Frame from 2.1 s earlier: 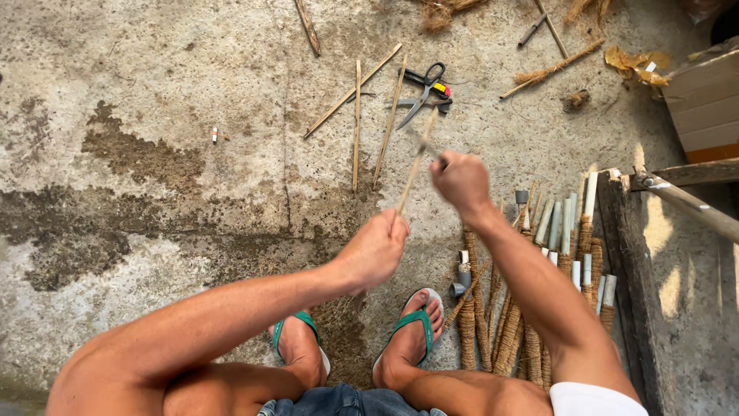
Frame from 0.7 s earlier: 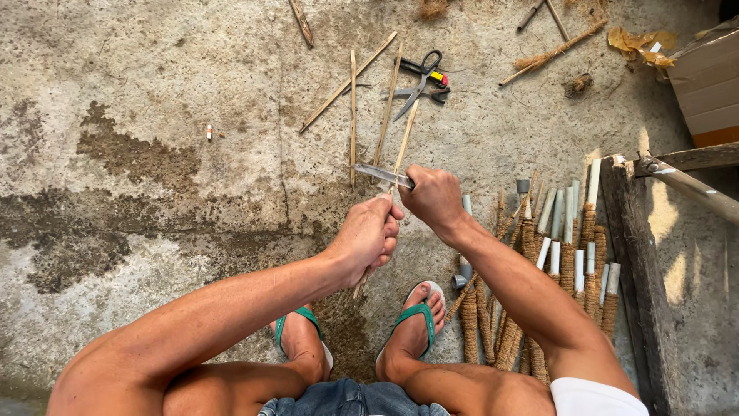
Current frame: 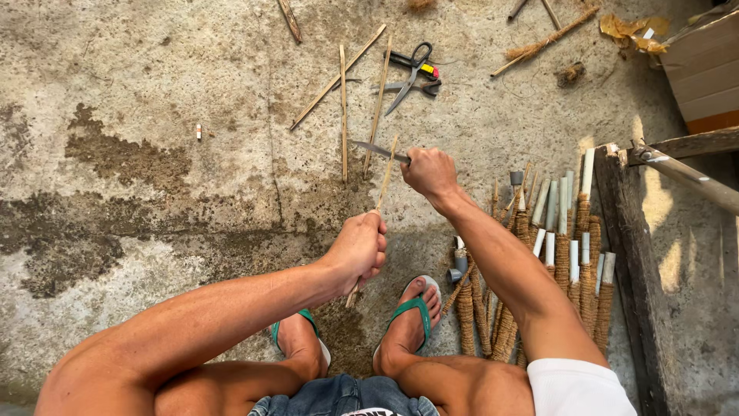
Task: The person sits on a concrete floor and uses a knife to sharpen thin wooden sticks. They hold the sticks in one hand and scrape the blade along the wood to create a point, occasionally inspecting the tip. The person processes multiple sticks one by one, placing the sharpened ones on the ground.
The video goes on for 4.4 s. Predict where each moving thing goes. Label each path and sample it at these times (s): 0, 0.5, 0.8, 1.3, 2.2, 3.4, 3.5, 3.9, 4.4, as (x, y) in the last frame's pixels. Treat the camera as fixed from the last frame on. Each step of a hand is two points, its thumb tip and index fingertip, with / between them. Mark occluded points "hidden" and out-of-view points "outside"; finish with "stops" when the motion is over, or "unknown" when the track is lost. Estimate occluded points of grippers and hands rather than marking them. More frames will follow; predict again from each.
black-handled knife: (393, 156) (387, 168) (387, 162) (398, 165) (413, 160) (493, 112) (492, 113) (455, 119) (388, 164)
thin wooden stick: (374, 220) (376, 229) (373, 231) (369, 242) (368, 238) (384, 205) (383, 206) (363, 233) (367, 257)
left hand: (375, 223)/(383, 233) (376, 223)/(384, 238) (378, 223)/(385, 243) (374, 225)/(381, 241) (373, 222)/(380, 244) (379, 217)/(371, 229) (376, 214)/(368, 224) (389, 178)/(397, 193) (383, 177)/(392, 191)
right hand: (405, 162)/(415, 170) (398, 167)/(406, 180) (401, 171)/(413, 185) (401, 173)/(411, 186) (424, 162)/(427, 173) (458, 112)/(449, 105) (457, 113)/(448, 107) (421, 130)/(411, 121) (388, 158)/(405, 167)

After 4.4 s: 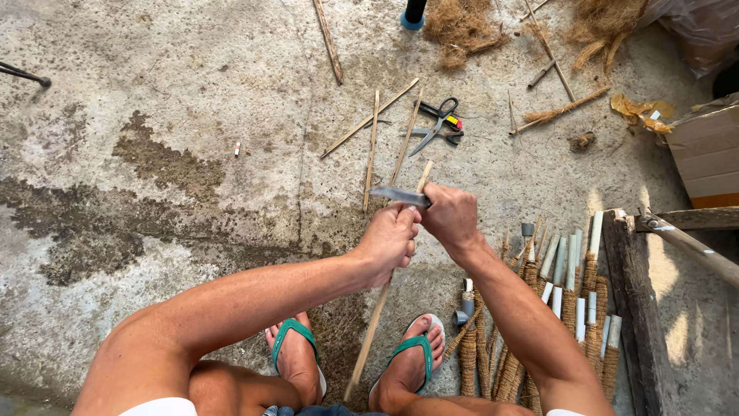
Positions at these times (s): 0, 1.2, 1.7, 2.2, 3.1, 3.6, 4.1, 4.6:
black-handled knife: (416, 199) (404, 166) (414, 169) (389, 167) (397, 165) (410, 151) (443, 119) (410, 159)
thin wooden stick: (388, 281) (376, 259) (373, 249) (371, 245) (362, 236) (353, 138) (404, 105) (412, 109)
left hand: (413, 208)/(419, 222) (388, 204)/(396, 210) (380, 195)/(390, 204) (377, 200)/(382, 202) (366, 185)/(377, 192) (340, 139)/(340, 126) (373, 195)/(381, 168) (385, 181)/(400, 189)
right hand: (417, 193)/(432, 204) (406, 174)/(416, 180) (410, 169)/(419, 176) (389, 170)/(397, 176) (388, 171)/(395, 180) (391, 151)/(375, 168) (406, 128)/(400, 135) (401, 149)/(413, 170)

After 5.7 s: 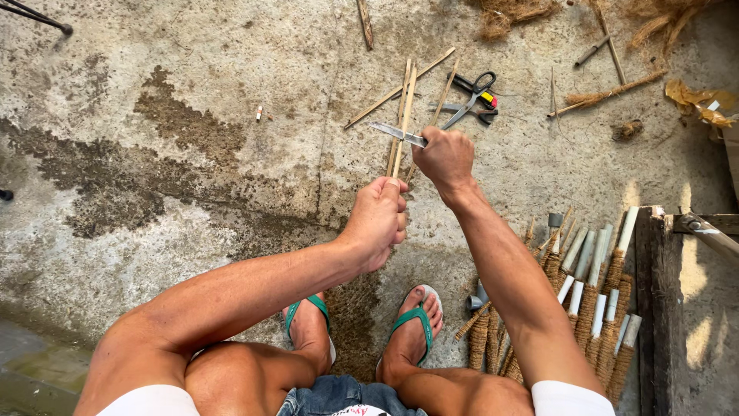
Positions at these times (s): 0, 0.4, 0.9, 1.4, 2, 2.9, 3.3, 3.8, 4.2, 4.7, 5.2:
black-handled knife: (413, 140) (425, 133) (432, 148) (492, 151) (408, 185) (411, 196) (439, 169) (477, 163) (425, 200) (468, 166) (460, 174)
thin wooden stick: (395, 162) (402, 191) (403, 220) (416, 240) (401, 184) (401, 220) (406, 228) (409, 249) (409, 221) (412, 245) (407, 249)
left hand: (396, 183)/(407, 190) (401, 202)/(410, 210) (402, 224)/(412, 233) (414, 259)/(422, 268) (400, 199)/(403, 204) (403, 221)/(407, 232) (405, 232)/(410, 245) (403, 254)/(406, 263) (405, 228)/(404, 246) (408, 243)/(403, 265) (407, 245)/(404, 264)
right hand: (426, 134)/(426, 150) (434, 139)/(436, 151) (445, 151)/(446, 164) (500, 163)/(503, 171) (415, 174)/(420, 185) (421, 191)/(427, 204) (442, 177)/(447, 181) (479, 172)/(481, 180) (430, 195)/(434, 208) (472, 174)/(472, 187) (468, 176)/(474, 193)

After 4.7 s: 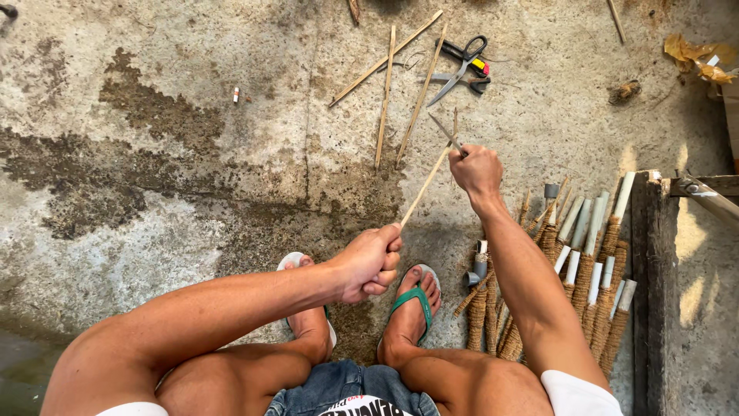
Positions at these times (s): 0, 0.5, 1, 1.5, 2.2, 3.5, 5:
black-handled knife: (455, 143) (447, 153) (507, 144) (503, 124) (431, 143) (513, 114) (455, 126)
thin wooden stick: (400, 229) (395, 233) (407, 213) (417, 209) (392, 217) (411, 201) (398, 220)
left hand: (396, 227)/(391, 250) (395, 229)/(393, 249) (398, 224)/(395, 250) (406, 220)/(404, 244) (419, 175)/(427, 186) (426, 183)/(433, 189) (431, 171)/(442, 176)
right hand: (459, 152)/(460, 165) (455, 154)/(462, 172) (503, 153)/(506, 162) (477, 123)/(464, 124) (435, 137)/(439, 154) (481, 113)/(469, 114) (455, 122)/(460, 137)

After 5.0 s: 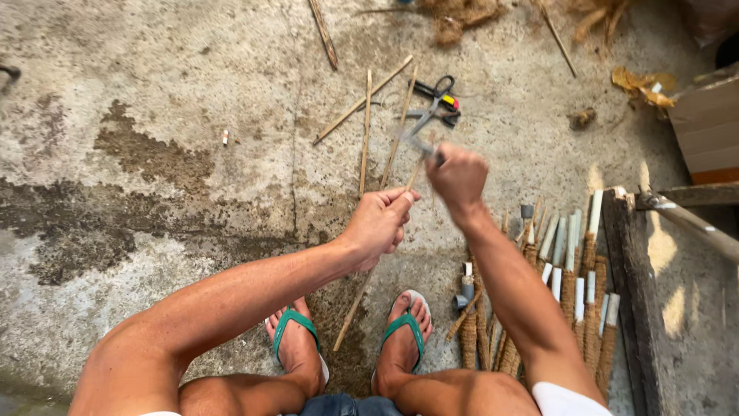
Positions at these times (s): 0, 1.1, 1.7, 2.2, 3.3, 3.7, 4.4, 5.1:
black-handled knife: (432, 153) (452, 142) (443, 156) (492, 151) (426, 175) (427, 179) (439, 195) (416, 198)
thin wooden stick: (385, 243) (385, 247) (384, 245) (389, 229) (385, 242) (396, 244) (388, 297) (396, 286)
left hand: (412, 195)/(423, 198) (410, 207)/(420, 202) (411, 204)/(419, 193) (409, 214)/(413, 197) (425, 181)/(430, 189) (429, 181)/(433, 187) (414, 206)/(419, 209) (418, 203)/(426, 206)
right hand: (432, 149)/(437, 163) (449, 147)/(457, 166) (439, 157)/(450, 174) (466, 154)/(460, 165) (423, 166)/(437, 177) (422, 172)/(432, 182) (441, 195)/(446, 204) (419, 195)/(427, 198)

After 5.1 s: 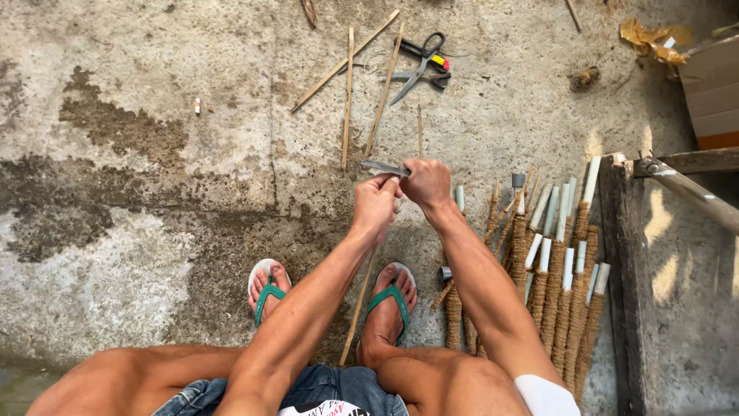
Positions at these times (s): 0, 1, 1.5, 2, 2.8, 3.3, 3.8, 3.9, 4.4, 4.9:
black-handled knife: (396, 171) (433, 149) (416, 153) (418, 156) (413, 176) (440, 153) (440, 162) (414, 178) (460, 158) (413, 205)
thin wooden stick: (372, 263) (372, 269) (370, 268) (373, 269) (373, 268) (374, 260) (375, 266) (371, 268) (373, 250) (367, 212)
left hand: (395, 176)/(403, 180) (405, 179)/(410, 170) (406, 179)/(410, 172) (411, 179)/(417, 178) (412, 176)/(420, 178) (412, 178)/(422, 176) (411, 177)/(420, 175) (411, 178)/(421, 178) (411, 175)/(412, 159) (383, 152)/(381, 135)
right hand: (399, 168)/(408, 171) (429, 150)/(434, 160) (422, 154)/(427, 167) (418, 160)/(425, 168) (418, 164)/(426, 177) (435, 159)/(437, 171) (431, 159)/(441, 170) (423, 166)/(432, 177) (429, 161)/(427, 169) (387, 216)/(378, 208)

